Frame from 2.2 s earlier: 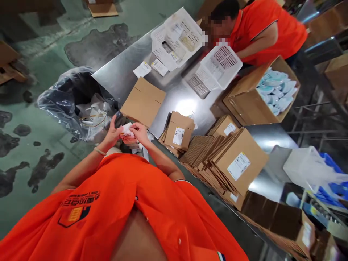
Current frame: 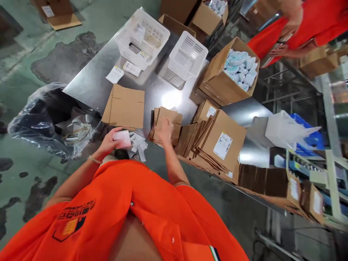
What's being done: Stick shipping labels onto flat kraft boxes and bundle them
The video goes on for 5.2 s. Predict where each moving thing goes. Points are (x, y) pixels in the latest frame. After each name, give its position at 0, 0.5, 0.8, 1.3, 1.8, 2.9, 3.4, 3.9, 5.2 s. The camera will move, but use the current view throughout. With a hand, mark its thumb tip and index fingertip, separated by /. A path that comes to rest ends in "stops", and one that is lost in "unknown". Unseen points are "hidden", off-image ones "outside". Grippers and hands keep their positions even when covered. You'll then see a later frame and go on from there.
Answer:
stack of shipping labels: (122, 138) (117, 140) (123, 134) (124, 136) (118, 134) (115, 133) (114, 137) hidden (115, 132)
flat kraft box: (127, 107) (127, 107) (127, 107) (127, 107) (129, 107) (168, 124) (168, 124) (168, 124) hidden
flat kraft box: hidden hidden hidden hidden hidden (123, 107) (123, 107) (126, 108) (168, 124)
white shipping label: hidden hidden hidden (128, 114) (130, 114) (168, 128) (168, 128) (168, 128) hidden
white shipping label: hidden hidden hidden hidden hidden hidden (124, 113) (126, 113) (167, 128)
left hand: (123, 141)/(121, 129) (120, 142)/(117, 131) (126, 136)/(123, 129) (126, 143)/(122, 144) (120, 126)/(119, 119) (118, 135)/(116, 129) (116, 139)/(113, 144) unknown
right hand: (153, 127)/(156, 123) (119, 136)/(120, 134) (124, 134)/(124, 133) (131, 104)/(132, 101) (142, 109)/(145, 108) (116, 132)/(116, 133) (129, 105)/(132, 101) (136, 111)/(142, 108) (117, 131)/(117, 131)

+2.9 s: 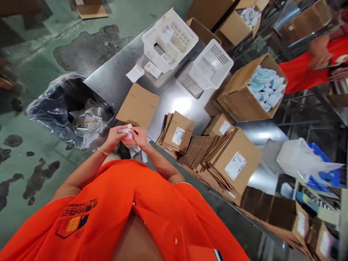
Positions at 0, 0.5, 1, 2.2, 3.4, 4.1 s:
flat kraft box: (139, 107) (139, 107) (140, 107) (180, 131) (180, 131) hidden
flat kraft box: hidden hidden hidden (138, 107) (154, 113) (180, 133)
white shipping label: hidden (137, 112) (139, 112) (179, 136) (179, 136) hidden
left hand: (130, 134)/(128, 128) (126, 138)/(122, 141) unknown
right hand: (128, 131)/(128, 132) (144, 106)/(147, 102) (150, 112)/(156, 110) (129, 129)/(128, 130) (168, 120)/(169, 118) (125, 132)/(126, 129)

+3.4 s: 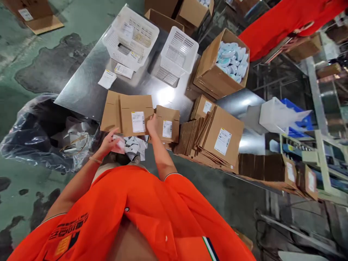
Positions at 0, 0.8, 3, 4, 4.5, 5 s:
stack of shipping labels: (119, 144) (114, 147) (112, 144) (116, 152) (119, 147) (122, 142)
flat kraft box: (136, 115) (166, 127) hidden hidden hidden hidden
flat kraft box: hidden hidden (122, 113) (122, 113) (124, 114) (141, 112)
white shipping label: hidden hidden hidden (123, 121) (124, 119) (143, 119)
left hand: (120, 139)/(119, 132) (113, 143)/(108, 135) (104, 138)/(103, 134) (117, 147)/(116, 151) unknown
right hand: (153, 117)/(153, 115) (114, 142)/(114, 139) (116, 143)/(117, 141) (121, 115)/(124, 107) (143, 121)/(142, 117) (158, 120)/(157, 117)

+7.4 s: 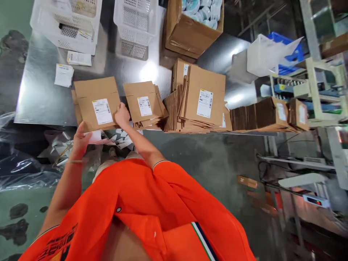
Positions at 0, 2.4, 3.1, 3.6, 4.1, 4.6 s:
flat kraft box: (98, 104) (150, 100) hidden hidden hidden hidden
flat kraft box: hidden (116, 99) (150, 101) stops
flat kraft box: hidden (79, 111) (79, 111) (79, 111) (79, 111) (92, 108)
white shipping label: hidden hidden hidden (102, 129) (105, 114) (104, 114)
left hand: (95, 132)/(89, 123) (93, 132)/(93, 127) (90, 141)/(90, 136) (106, 140)/(105, 138) unknown
right hand: (120, 107)/(121, 105) (132, 97)/(132, 95) (96, 139)/(96, 137) (101, 120)/(101, 122) (95, 116)/(96, 106) (116, 107)/(118, 103)

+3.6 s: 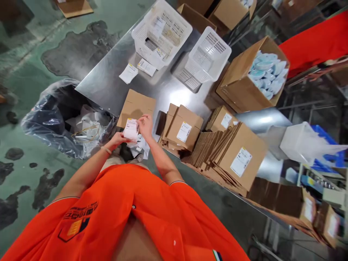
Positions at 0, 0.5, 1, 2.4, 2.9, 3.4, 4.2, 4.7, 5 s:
stack of shipping labels: (129, 135) (126, 135) (124, 134) (133, 138) (122, 138) (129, 137) (126, 139) (130, 137) (125, 143)
flat kraft box: (137, 109) (137, 109) (142, 111) (172, 122) stops
flat kraft box: hidden hidden hidden (137, 111) (137, 111) (170, 111) (190, 123) stops
white shipping label: (131, 128) (139, 115) (139, 116) (178, 128) (178, 128) hidden hidden hidden hidden
white shipping label: hidden hidden hidden (137, 120) (137, 119) (167, 119) (189, 128) stops
right hand: (137, 121)/(136, 122) (132, 114)/(137, 106) (154, 117)/(156, 114) (143, 113)/(143, 114) (141, 117)/(145, 110) (184, 118)/(186, 115) (127, 135)/(127, 134) (141, 115)/(140, 116) (139, 113)/(143, 108)

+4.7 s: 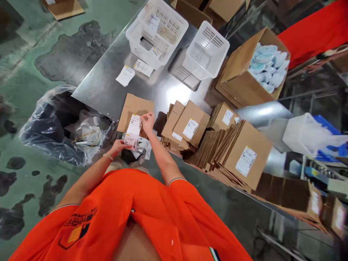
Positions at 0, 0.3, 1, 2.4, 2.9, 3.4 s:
stack of shipping labels: (130, 141) (126, 148) (124, 140) (130, 143) (124, 138) (119, 134)
flat kraft box: (136, 115) (136, 115) (140, 113) (189, 125) stops
white shipping label: (134, 125) (135, 122) (139, 119) (187, 131) stops
white shipping label: hidden hidden hidden (131, 137) (136, 121) (137, 119)
left hand: (133, 147)/(130, 145) (128, 149)/(124, 152) (125, 134)/(122, 124) (133, 150)/(130, 147) unknown
right hand: (141, 119)/(140, 119) (139, 116)/(143, 110) (156, 121)/(157, 116) (137, 130)/(135, 132) (138, 115)/(142, 109) (147, 121)/(152, 119)

